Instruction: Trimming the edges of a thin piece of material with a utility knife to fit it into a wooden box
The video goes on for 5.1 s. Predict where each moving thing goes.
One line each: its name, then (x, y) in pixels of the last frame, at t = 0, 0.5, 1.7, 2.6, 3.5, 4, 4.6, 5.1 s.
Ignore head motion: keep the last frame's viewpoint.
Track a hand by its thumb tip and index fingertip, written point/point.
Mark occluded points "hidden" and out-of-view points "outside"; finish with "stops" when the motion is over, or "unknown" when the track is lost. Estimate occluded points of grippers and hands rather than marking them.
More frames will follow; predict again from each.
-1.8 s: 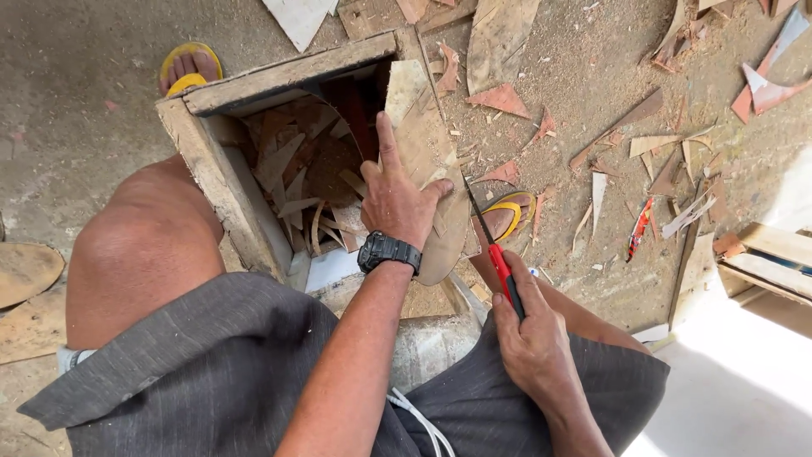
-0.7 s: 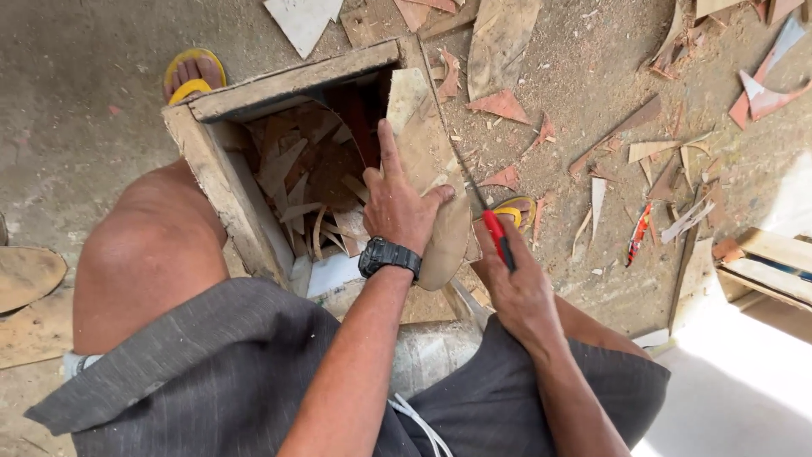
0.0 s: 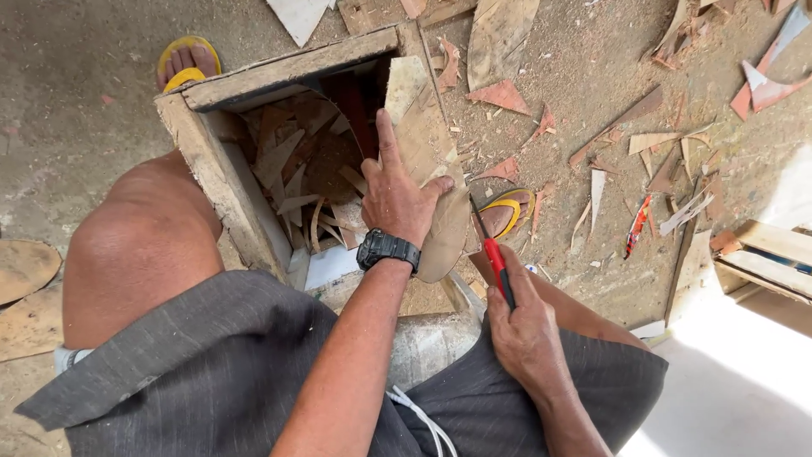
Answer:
red-handled jab saw: (491, 248) (479, 229) (520, 372) (521, 406) (517, 409) (519, 410) (585, 274) (571, 279)
striped leaf-shaped plywood piece: (431, 160) (432, 158) (508, 244) (551, 293) (519, 285) (491, 273) (497, 283) (505, 274)
left hand: (453, 180)/(376, 112) (451, 177)/(375, 109) (416, 292)/(427, 254) (449, 301)/(440, 303) (442, 302)/(419, 259) (448, 297)/(437, 276) (455, 312)/(427, 307) (445, 289)/(430, 289)
right hand: (494, 291)/(502, 242) (480, 259)/(483, 217) (537, 303)/(531, 302) (540, 340)/(535, 353) (527, 341)/(523, 345) (515, 331)/(507, 325) (520, 309)/(574, 271) (524, 311)/(531, 303)

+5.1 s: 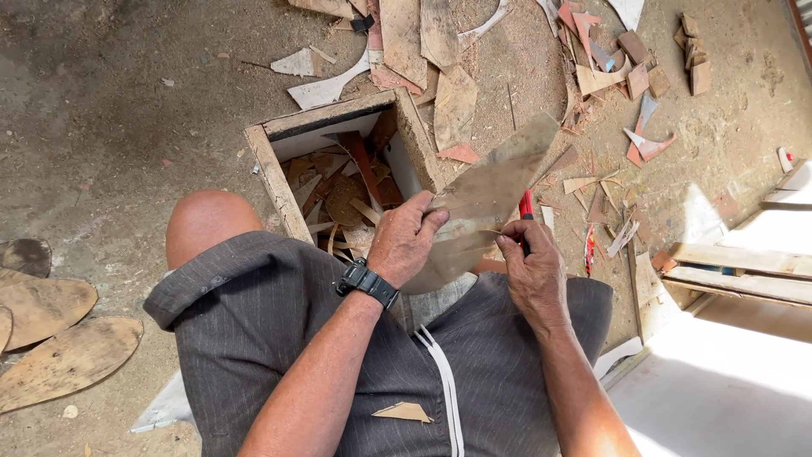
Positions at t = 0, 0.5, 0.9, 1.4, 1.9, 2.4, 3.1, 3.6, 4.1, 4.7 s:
red-handled jab saw: (525, 203) (527, 209) (518, 199) (545, 208) (520, 191) (499, 197) (495, 202) (493, 211) (489, 202) (604, 200)
striped leaf-shaped plywood piece: (482, 203) (445, 180) (454, 187) (409, 139) (445, 176) (452, 189) (452, 185) (453, 191) (415, 150) (400, 158)
short brown veneer strip: hidden hidden hidden hidden hidden (456, 238) (457, 239) (458, 242) (449, 247) (538, 199)
left hand: (444, 213)/(434, 221) (415, 192)/(415, 196) (430, 197)/(427, 196) (380, 171)/(381, 172) (420, 189)/(417, 179) (422, 195)/(424, 196) (419, 195)/(422, 196) (422, 198)/(422, 200) (388, 174)/(395, 174) (362, 162)/(371, 156)
right hand: (501, 234)/(504, 231) (497, 233)/(518, 210) (480, 230)/(489, 223) (516, 235)/(527, 227) (479, 223)/(495, 205) (475, 230)/(485, 223) (479, 241)/(493, 233) (475, 244)/(478, 236) (478, 248)/(478, 246) (576, 225)/(577, 217)

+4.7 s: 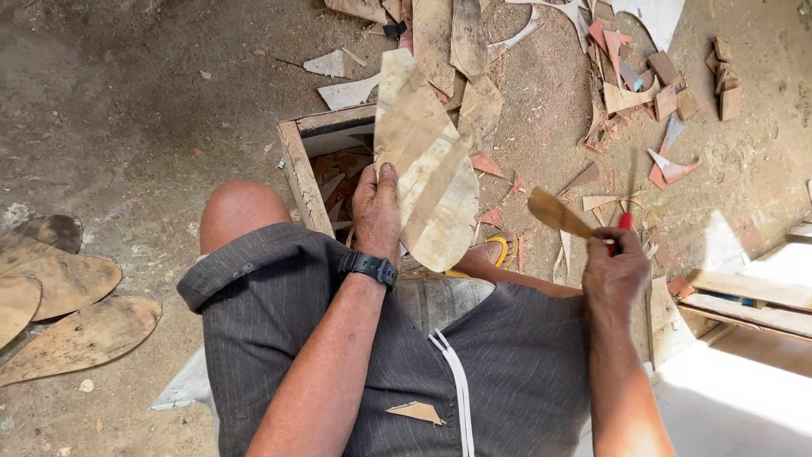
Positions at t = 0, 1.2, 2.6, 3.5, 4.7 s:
red-handled jab saw: (625, 218) (575, 221) (517, 288) (514, 214) (506, 223)
striped leaf-shaped plywood piece: (425, 163) (489, 184) (515, 194) (464, 221) (452, 230)
left hand: (388, 165)/(397, 159) (451, 205)/(456, 197) (475, 205)/(475, 220) (456, 169)/(442, 137) (449, 176)/(443, 175)
right hand: (595, 241)/(596, 233) (528, 241)/(552, 226) (531, 228)/(523, 239) (486, 259)/(492, 264) (482, 265)/(488, 274)

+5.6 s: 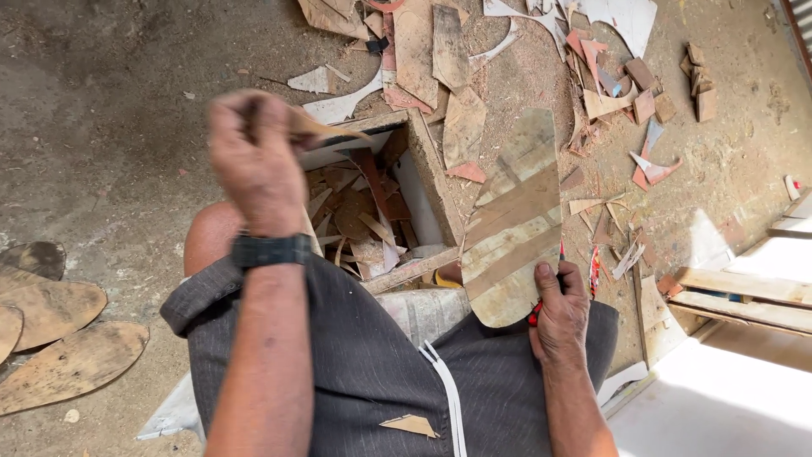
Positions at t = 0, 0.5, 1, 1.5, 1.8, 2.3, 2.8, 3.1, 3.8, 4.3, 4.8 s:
red-handled jab saw: (538, 308) (521, 302) (549, 231) (566, 206) (544, 238) (514, 256) (557, 222) (537, 309) (586, 160) (543, 97) (511, 102)
striped leaf-shaped plywood piece: (515, 226) (493, 211) (514, 192) (516, 165) (544, 122) (496, 116) (506, 180) (523, 202) (121, 81) (155, 110) (155, 110)
long tan veneer strip: (317, 128) outside outside outside outside outside outside outside hidden hidden hidden
left hand: (269, 97)/(267, 98) (189, 115)/(138, 76) (465, 236)/(430, 250) (436, 219)/(440, 234) (447, 203)/(402, 134) (399, 217)/(387, 168) (433, 239)/(430, 249) (449, 235)/(430, 255) (94, 217)/(85, 200) (140, 261)/(142, 271) (327, 69)/(325, 78)
right hand: (543, 259)/(545, 267) (528, 253)/(534, 257) (526, 239)/(528, 255) (539, 216)/(545, 237) (565, 169)/(573, 189) (517, 186)/(505, 208) (536, 242)/(529, 267) (551, 256)/(546, 272) (558, 174)/(591, 151) (527, 112)/(526, 108) (503, 114)/(515, 104)

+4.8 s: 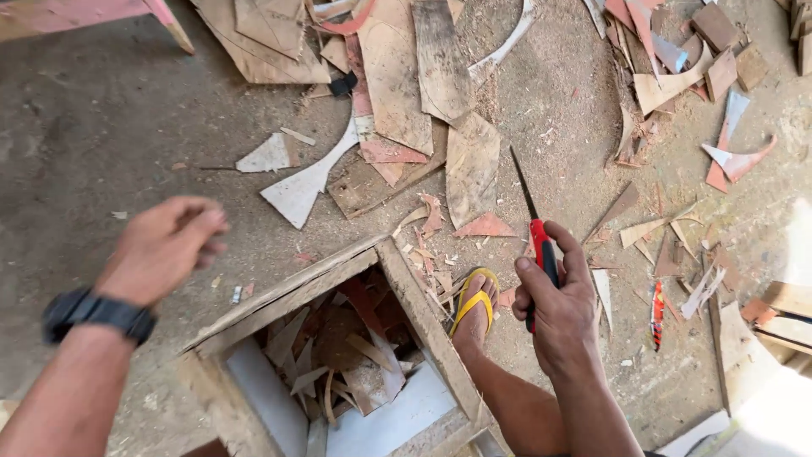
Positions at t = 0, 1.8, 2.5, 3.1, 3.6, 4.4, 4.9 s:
red-handled jab saw: (538, 228) (547, 345) (579, 385) (634, 454) (757, 407) (495, 367) (486, 389)
dark plywood piece with traced outline: (441, 53) (441, 53) (443, 87) (338, 312) (380, 449) (430, 339) (424, 364)
left hand: (217, 218)/(224, 216) (436, 95)/(431, 93) (382, 106)/(391, 96) (179, 292)/(197, 276) (292, 343)/(286, 326) (332, 378)/(293, 231) (397, 327)/(364, 300)
right hand: (523, 261)/(544, 225) (533, 340)/(545, 339) unknown

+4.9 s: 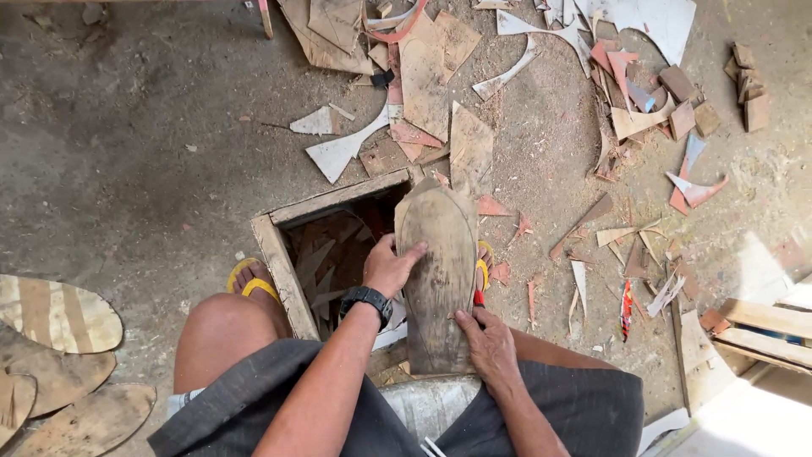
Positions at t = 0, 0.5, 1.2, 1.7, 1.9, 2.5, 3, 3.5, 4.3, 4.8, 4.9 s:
red-handled jab saw: (478, 297) (552, 272) (487, 299) (495, 303) (493, 309) (498, 317) (501, 327) (480, 289) (490, 320) (473, 281) (475, 280)
dark plywood piece with traced outline: (438, 277) (393, 274) (374, 283) (366, 270) stops
left hand: (423, 243)/(399, 239) (417, 230)/(414, 227) (441, 282)/(413, 242) (440, 277)/(411, 241) (449, 295)/(441, 223) (432, 320)/(455, 272) (418, 298)/(455, 274) (425, 307)/(452, 277) (429, 288)/(453, 264) (433, 297)/(453, 270) (438, 293)/(454, 269)
right hand: (459, 312)/(470, 337) (532, 308)/(563, 279) (489, 332)/(501, 302) (500, 341)/(508, 307) (499, 347)/(507, 311) (503, 360)/(509, 319) (506, 367)/(508, 328) (491, 338)/(493, 304) (493, 350)/(495, 312) (473, 308)/(478, 281) (479, 315)/(483, 282)

